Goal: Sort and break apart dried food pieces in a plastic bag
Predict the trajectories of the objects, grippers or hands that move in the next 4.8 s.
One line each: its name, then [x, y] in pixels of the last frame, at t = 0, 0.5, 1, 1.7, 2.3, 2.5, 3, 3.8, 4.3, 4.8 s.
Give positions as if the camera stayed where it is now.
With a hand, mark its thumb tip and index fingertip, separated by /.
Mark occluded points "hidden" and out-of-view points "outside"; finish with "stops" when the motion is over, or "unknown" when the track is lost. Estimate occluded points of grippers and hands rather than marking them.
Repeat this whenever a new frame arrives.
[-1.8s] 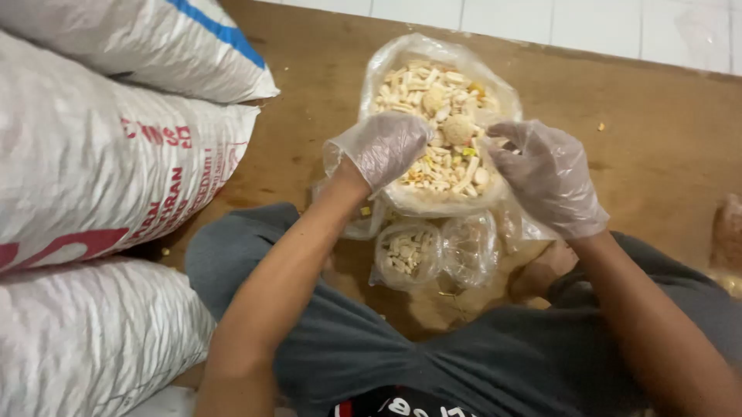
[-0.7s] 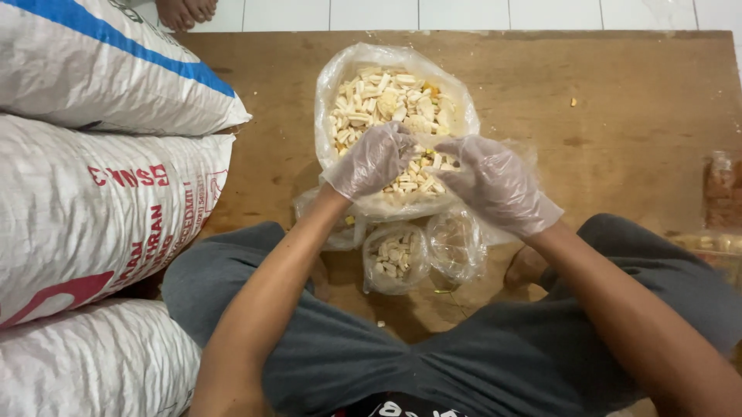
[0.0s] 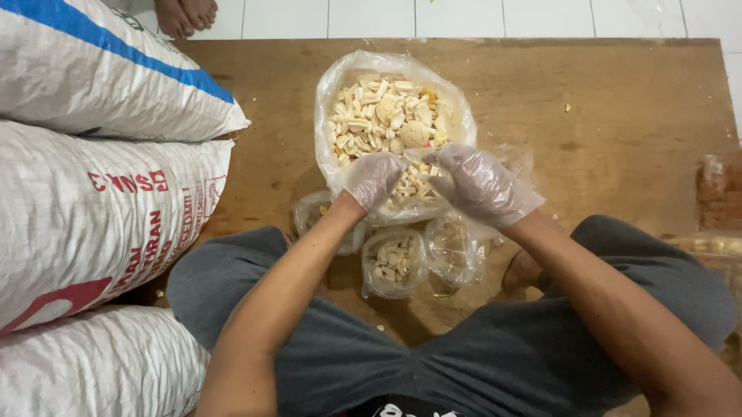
pale dried food stick: [417, 154] [416, 160] [413, 232] hidden hidden hidden hidden hidden hidden hidden
left hand: [393, 168]/[386, 178] [422, 161]/[426, 150] [387, 146]/[395, 147] [398, 179]/[393, 186] [410, 173]/[403, 172] [431, 185]/[425, 185] [390, 162]/[388, 168] [397, 171]/[391, 182] [399, 172]/[395, 183] [418, 167]/[425, 162]
right hand: [432, 180]/[428, 160] [425, 178]/[426, 166] [423, 203]/[406, 204] [431, 204]/[431, 219] [437, 177]/[435, 154] [418, 183]/[418, 165] [421, 214]/[418, 208] [445, 174]/[455, 174] [424, 180]/[432, 179] [429, 173]/[437, 183]

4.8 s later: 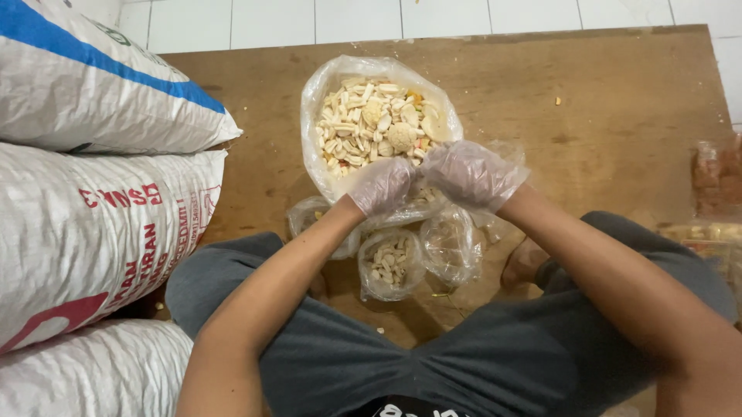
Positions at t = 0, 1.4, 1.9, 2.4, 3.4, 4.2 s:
left hand: [410, 168]/[416, 163] [382, 153]/[388, 152] [414, 268]/[399, 260] [407, 263]/[401, 258] [365, 177]/[357, 186] [390, 174]/[384, 183]
right hand: [420, 174]/[428, 184] [403, 218]/[401, 233] [433, 204]/[442, 203] [428, 215]/[440, 205] [410, 183]/[424, 180] [431, 157]/[440, 151]

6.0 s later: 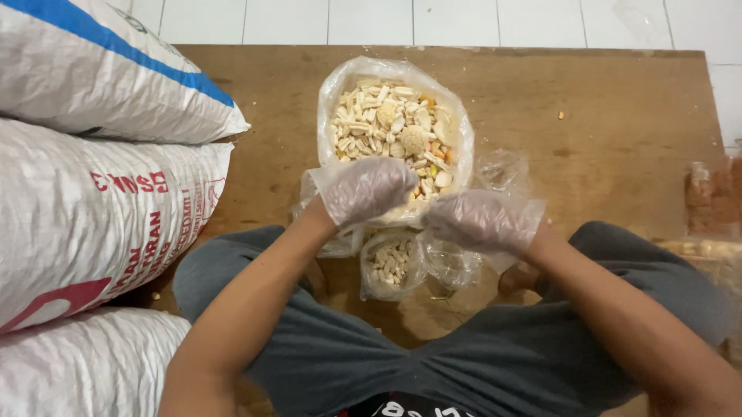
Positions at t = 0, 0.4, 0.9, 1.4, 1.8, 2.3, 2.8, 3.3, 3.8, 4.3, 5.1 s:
left hand: [410, 206]/[400, 200] [413, 245]/[401, 234] [380, 188]/[362, 191] [389, 198]/[376, 201] [388, 199]/[376, 200] [371, 188]/[360, 189] [376, 191]/[367, 184] [388, 193]/[373, 197] [398, 185]/[393, 199] [418, 187]/[416, 190] [428, 165]/[418, 163]
right hand: [445, 211]/[427, 207] [446, 210]/[460, 195] [451, 171]/[464, 187] [433, 187]/[442, 195] [431, 183]/[439, 187] [432, 184]/[439, 189] [436, 194]/[442, 197] [438, 187]/[437, 182] [486, 189]/[471, 178] [462, 260]/[461, 252] [438, 256]/[437, 247]

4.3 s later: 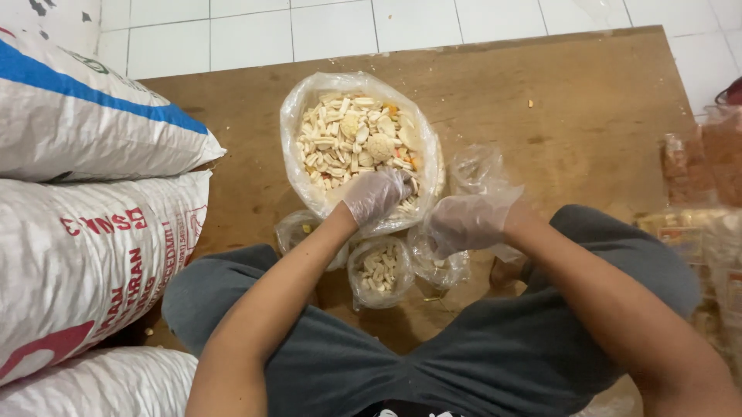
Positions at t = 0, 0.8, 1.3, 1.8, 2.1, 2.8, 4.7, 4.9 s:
left hand: [393, 190]/[392, 194] [393, 169]/[384, 168] [385, 250]/[385, 255] [370, 219]/[364, 211] [369, 196]/[363, 209] [396, 201]/[391, 208] [389, 235]/[391, 234] [363, 185]/[361, 182]
right hand: [439, 258]/[438, 250] [415, 257]/[413, 248] [441, 216]/[448, 214] [427, 194]/[436, 189] [406, 190]/[413, 186] [409, 196]/[411, 192] [447, 195]/[431, 191] [427, 179]/[439, 184]

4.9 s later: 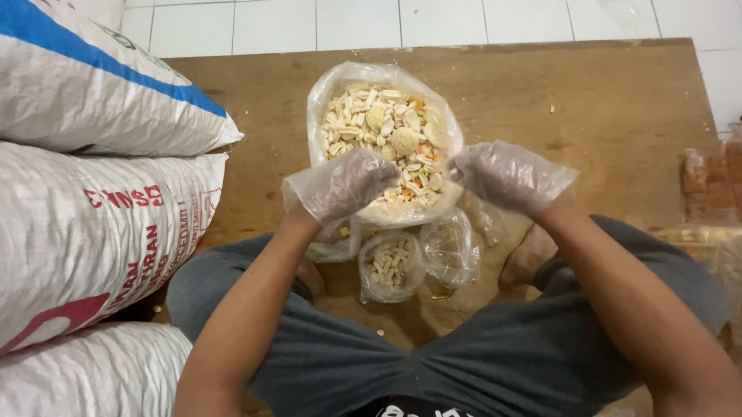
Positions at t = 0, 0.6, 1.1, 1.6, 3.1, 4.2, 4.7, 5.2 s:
left hand: [385, 177]/[383, 175] [378, 184]/[375, 195] [412, 190]/[403, 194] [409, 189]/[401, 189] [401, 251]/[394, 246] [384, 180]/[377, 189] [399, 172]/[395, 179] [403, 178]/[396, 187]
right hand: [449, 177]/[460, 182] [419, 180]/[429, 185] [427, 181]/[436, 186] [431, 169]/[430, 155] [438, 193]/[435, 200] [436, 186]/[445, 184] [435, 224]/[440, 221] [391, 249]/[406, 258]

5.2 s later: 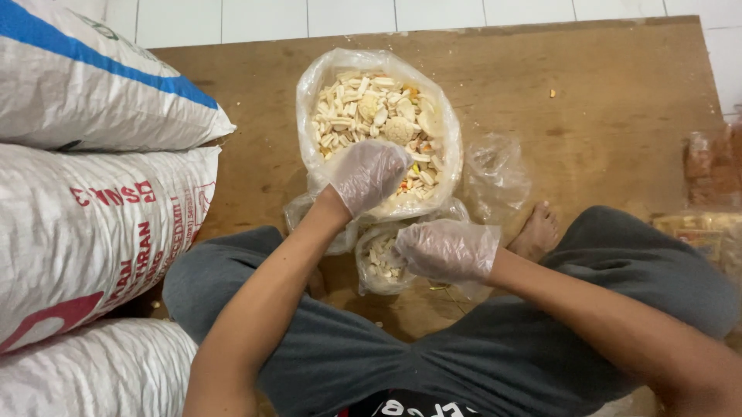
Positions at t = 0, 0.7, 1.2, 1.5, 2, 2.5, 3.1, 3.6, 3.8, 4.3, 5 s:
pale dried food piece: hidden hidden [413, 148] [410, 148] [424, 151] [431, 152] [425, 155] [420, 182] [406, 218] hidden hidden
left hand: [396, 170]/[390, 179] [369, 191]/[362, 205] [370, 190]/[360, 203] [370, 183]/[364, 197] [398, 171]/[392, 176] [394, 170]/[393, 178] [406, 183]/[403, 186] [397, 158]/[398, 162] [397, 164]/[392, 171] [391, 172]/[388, 191] [380, 214]/[378, 218]
right hand: [384, 244]/[400, 253] [405, 205]/[428, 215] [433, 153]/[437, 155] [421, 160]/[428, 165] [440, 160]/[453, 160] [437, 161]/[452, 159] [442, 153]/[457, 159] [446, 183]/[454, 176] [438, 199]/[444, 191] [421, 228]/[423, 217] [434, 197]/[436, 183]

